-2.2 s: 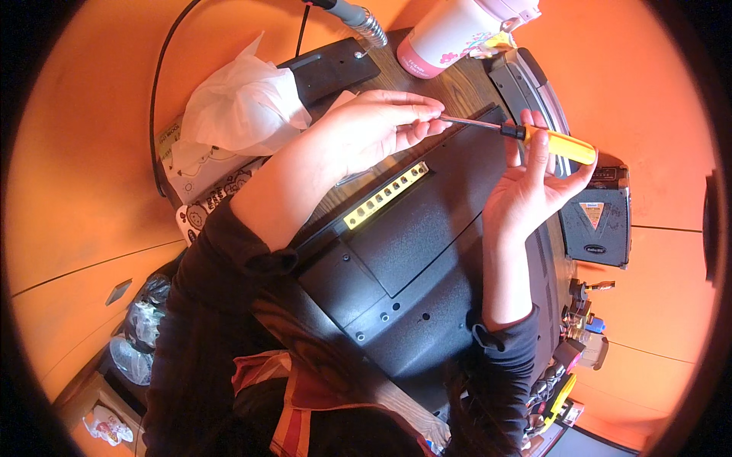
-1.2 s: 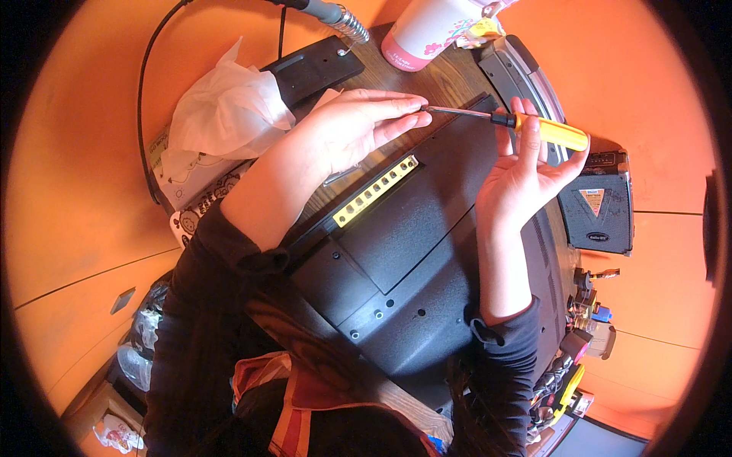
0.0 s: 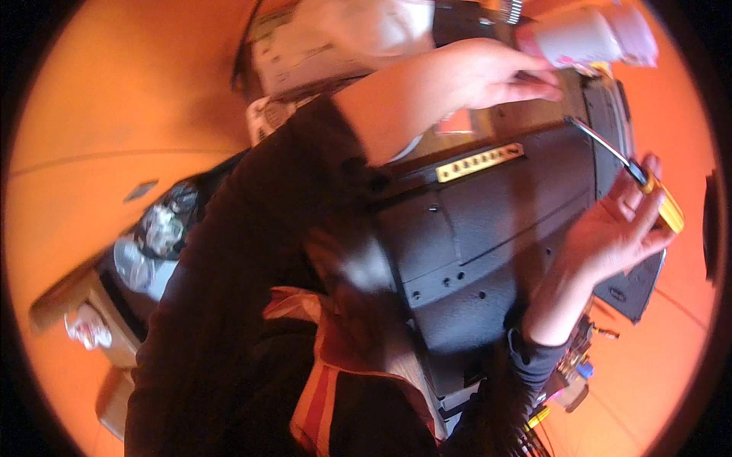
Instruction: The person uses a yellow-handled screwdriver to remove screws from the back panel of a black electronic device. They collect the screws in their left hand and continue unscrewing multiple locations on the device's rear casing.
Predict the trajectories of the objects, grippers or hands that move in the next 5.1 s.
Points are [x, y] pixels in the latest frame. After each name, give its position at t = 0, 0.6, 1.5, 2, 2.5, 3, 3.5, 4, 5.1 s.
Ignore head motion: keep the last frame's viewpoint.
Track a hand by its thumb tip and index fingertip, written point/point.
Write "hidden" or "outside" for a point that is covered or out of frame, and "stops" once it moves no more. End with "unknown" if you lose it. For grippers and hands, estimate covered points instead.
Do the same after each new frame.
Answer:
yellow-handled screwdriver: [648, 185] [537, 196] [458, 216] [451, 211] [454, 198] [448, 215] [449, 215] [450, 200] [446, 185]
small black screw: [568, 119] [407, 198] hidden hidden hidden hidden hidden hidden hidden
left hand: [544, 63]/[548, 73] [561, 54]/[567, 59] [558, 50]/[563, 54] [553, 47]/[559, 53] [548, 47]/[556, 53] [545, 54]/[548, 57] [547, 52]/[548, 49] [549, 57]/[551, 50] [553, 58]/[557, 63]
right hand: [658, 195]/[666, 190] [541, 207]/[646, 174] [448, 237]/[548, 175] [435, 228]/[510, 165] [445, 218]/[515, 153] [430, 238]/[473, 175] [420, 237]/[450, 175] [422, 231]/[447, 168] [418, 209]/[487, 147]

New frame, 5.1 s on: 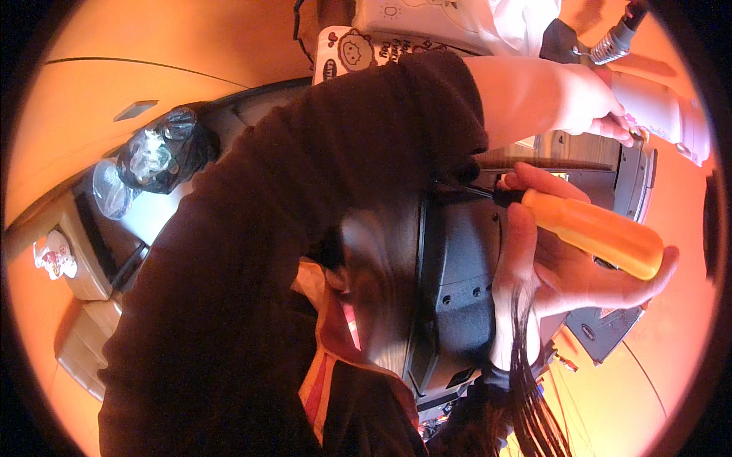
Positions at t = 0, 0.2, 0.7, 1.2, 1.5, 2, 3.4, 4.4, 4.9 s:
yellow-handled screwdriver: [554, 214] [552, 220] [549, 221] [545, 225] [550, 215] [548, 226] [548, 227] [599, 237] [619, 226]
handful of small black screws: hidden hidden hidden hidden hidden hidden hidden [575, 95] [563, 145]
left hand: [626, 115]/[625, 120] [624, 113]/[626, 116] [623, 115]/[622, 120] [622, 122]/[622, 118] [623, 118]/[623, 122] [621, 119]/[620, 123] [607, 121]/[614, 120] [593, 86]/[595, 98] [588, 136]/[584, 160]
right hand: [512, 224]/[603, 197] [538, 223]/[641, 213] [532, 248]/[645, 241] [523, 243]/[558, 177] [532, 230]/[653, 225] [524, 238]/[631, 214] [538, 235]/[647, 221] [625, 280]/[646, 256] [627, 240]/[635, 242]

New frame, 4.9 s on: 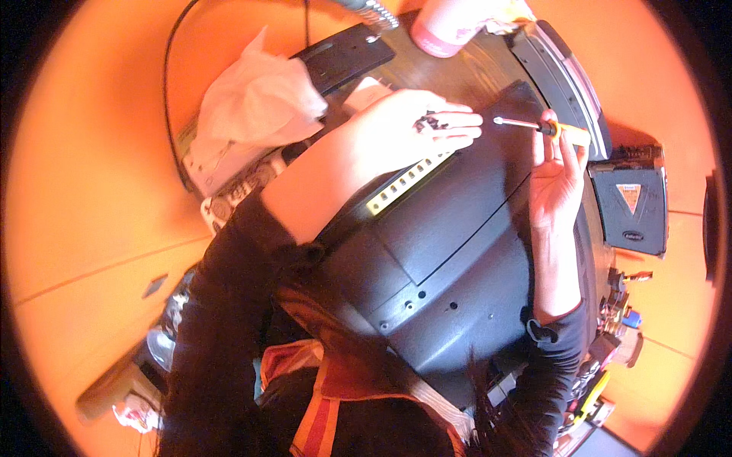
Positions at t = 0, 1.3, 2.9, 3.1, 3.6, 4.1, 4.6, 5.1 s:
small black screw: hidden [445, 123] hidden hidden [461, 115] [455, 110] stops
left hand: [437, 94]/[465, 111] [446, 105]/[464, 105] [438, 108]/[451, 119] [446, 101]/[460, 114] [450, 94]/[451, 128] [453, 90]/[434, 133] stops
right hand: [566, 133]/[583, 124] [543, 133]/[606, 123] [542, 123]/[592, 123] [548, 122]/[596, 121] [559, 124]/[594, 119] [563, 123]/[588, 120] [557, 130]/[599, 127] [559, 129]/[600, 126]

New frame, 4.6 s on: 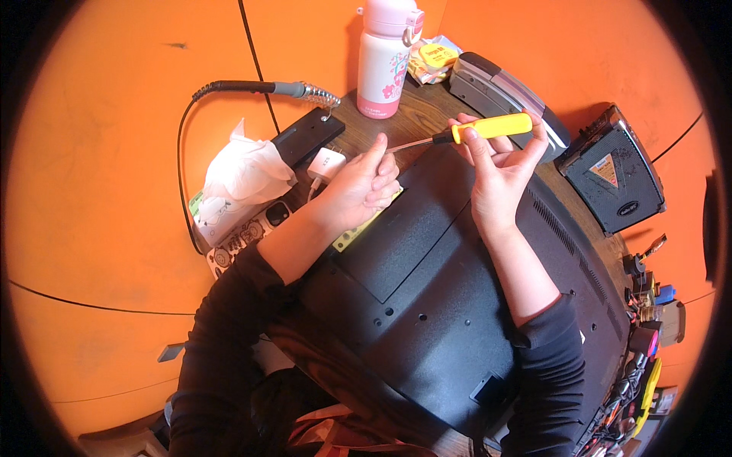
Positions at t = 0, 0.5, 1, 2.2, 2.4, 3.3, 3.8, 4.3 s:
yellow-handled screwdriver: [467, 133] [469, 132] [466, 129] [466, 130] [467, 131] [535, 133] [516, 94] [508, 89]
small black screw: [387, 152] [388, 153] [389, 153] [390, 152] [387, 151] [472, 116] [466, 100] [475, 118]
right hand: [472, 131]/[516, 111] [475, 130]/[517, 110] [469, 133]/[520, 102] [471, 131]/[516, 105] [471, 132]/[516, 106] [540, 128]/[569, 141] [518, 87]/[554, 90] [504, 86]/[537, 71]

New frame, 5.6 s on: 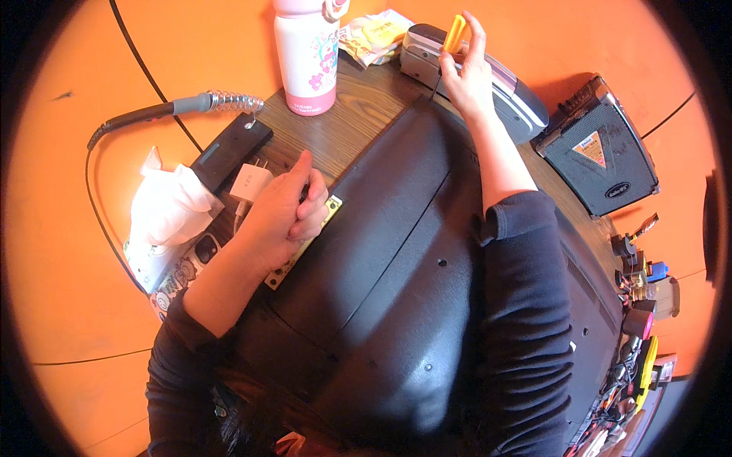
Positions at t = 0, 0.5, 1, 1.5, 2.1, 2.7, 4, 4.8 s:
right hand: [441, 53]/[467, 16] [449, 52]/[477, 20] [446, 47]/[476, 11] [451, 52]/[477, 15] [442, 49]/[466, 10] [436, 55]/[454, 10] [446, 46]/[467, 4] [458, 48]/[480, 15]

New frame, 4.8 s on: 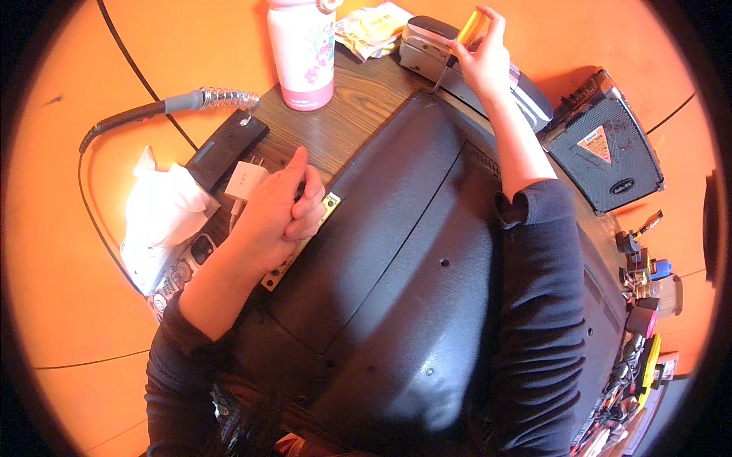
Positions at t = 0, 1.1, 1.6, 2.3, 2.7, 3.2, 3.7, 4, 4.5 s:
right hand: [459, 40]/[481, 7] [447, 43]/outside [452, 42]/[478, 4] [453, 46]/[473, 10] [455, 44]/[482, 6] [454, 36]/[479, 2] [451, 42]/[467, 1] [454, 43]/[470, 2] [452, 45]/[463, 1]

